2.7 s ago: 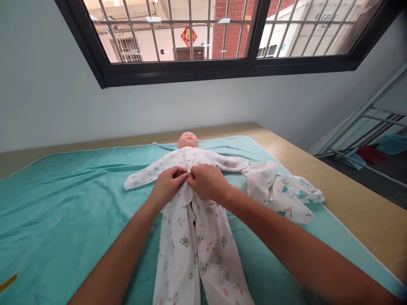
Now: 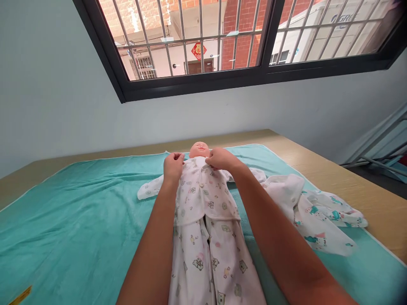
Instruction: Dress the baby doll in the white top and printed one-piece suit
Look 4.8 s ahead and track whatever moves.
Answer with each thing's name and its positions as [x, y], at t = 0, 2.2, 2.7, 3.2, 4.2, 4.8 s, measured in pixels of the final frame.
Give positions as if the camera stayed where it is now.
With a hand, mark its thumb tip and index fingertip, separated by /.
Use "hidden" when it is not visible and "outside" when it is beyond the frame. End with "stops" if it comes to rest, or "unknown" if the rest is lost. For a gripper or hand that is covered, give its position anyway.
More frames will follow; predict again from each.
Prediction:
white buttoned pajama top: [203, 191] [204, 194] [203, 192] [204, 193] [201, 177] [201, 179]
left hand: [186, 155]/[186, 157] [199, 189]/[197, 188] [201, 182]/[193, 187] [199, 185]/[197, 189] [159, 172]/[159, 173] [180, 172]/[176, 168]
right hand: [209, 163]/[212, 164] [206, 187]/[211, 187] [204, 181]/[207, 182] [204, 179]/[206, 181] [237, 163]/[236, 163] [186, 171]/[183, 164]

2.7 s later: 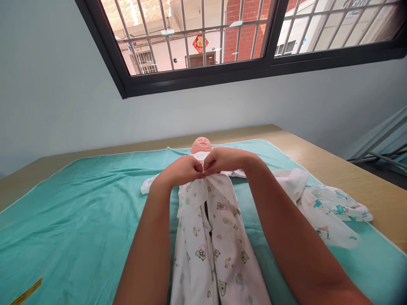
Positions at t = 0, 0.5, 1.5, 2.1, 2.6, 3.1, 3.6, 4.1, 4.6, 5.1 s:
baby doll: [203, 180] [203, 180] [203, 180] [203, 180] [194, 176] [199, 177] [204, 177] [210, 172] [211, 175] [213, 178]
white buttoned pajama top: [205, 186] [206, 187] [202, 173] [203, 174] [189, 182] [168, 194] [168, 194] [175, 189] [169, 196] [241, 180]
left hand: [203, 177]/[196, 181] [201, 179]/[200, 183] [162, 167]/[161, 168] [183, 167]/[179, 163] [172, 169]/[169, 173] [165, 168]/[166, 175] [164, 167]/[166, 177] [160, 170]/[163, 178] [147, 169]/[154, 170] [223, 168]/[222, 167]
right hand: [206, 175]/[209, 177] [206, 173]/[208, 175] [240, 158]/[238, 158] [188, 166]/[186, 159] [178, 177]/[180, 173] [178, 174]/[180, 171] [177, 176]/[179, 172] [181, 163]/[184, 158] unknown

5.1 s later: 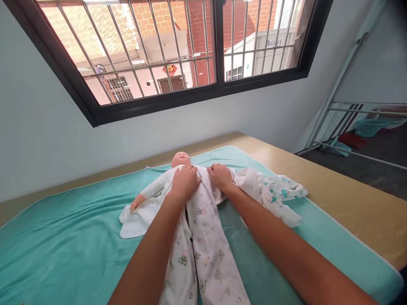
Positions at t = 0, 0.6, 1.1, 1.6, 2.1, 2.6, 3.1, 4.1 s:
baby doll: [187, 188] [182, 186] [182, 187] [171, 192] [166, 192] [167, 191] [173, 195] [162, 195]
white buttoned pajama top: [207, 185] [214, 182] [217, 181] [212, 184] [208, 189] [204, 190] [206, 193] [206, 193]
left hand: [194, 177]/[194, 176] [196, 176]/[195, 168] [202, 178]/[200, 169] [191, 180]/[193, 176] [193, 180]/[190, 177] [194, 169]/[189, 168] [176, 175]/[177, 172] [160, 217]/[154, 211]
right hand: [210, 167]/[212, 170] [222, 166]/[227, 168] [226, 162]/[227, 162] [223, 160]/[223, 160] [209, 170]/[209, 176] [207, 176]/[207, 174] [222, 162]/[216, 159] [184, 200]/[186, 195]

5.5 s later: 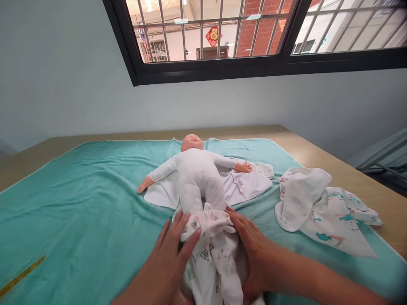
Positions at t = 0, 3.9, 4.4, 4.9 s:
bear-print pajama pants: [212, 250] [41, 154] [78, 204] [78, 204]

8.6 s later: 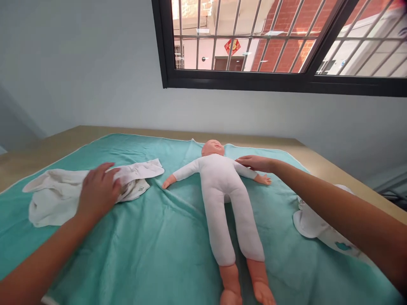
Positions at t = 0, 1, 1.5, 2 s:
white buttoned pajama top: [121, 180] [118, 182] [116, 180] [133, 193]
bear-print pajama pants: [57, 199] [57, 199] [61, 196] [98, 268]
left hand: [119, 181]/[123, 172] [151, 181]/[148, 169] [97, 186]/[92, 189] [130, 207]/[124, 191]
right hand: [236, 161]/[236, 166] [246, 178]/[240, 180] [244, 180]/[235, 181] [243, 178]/[237, 175]

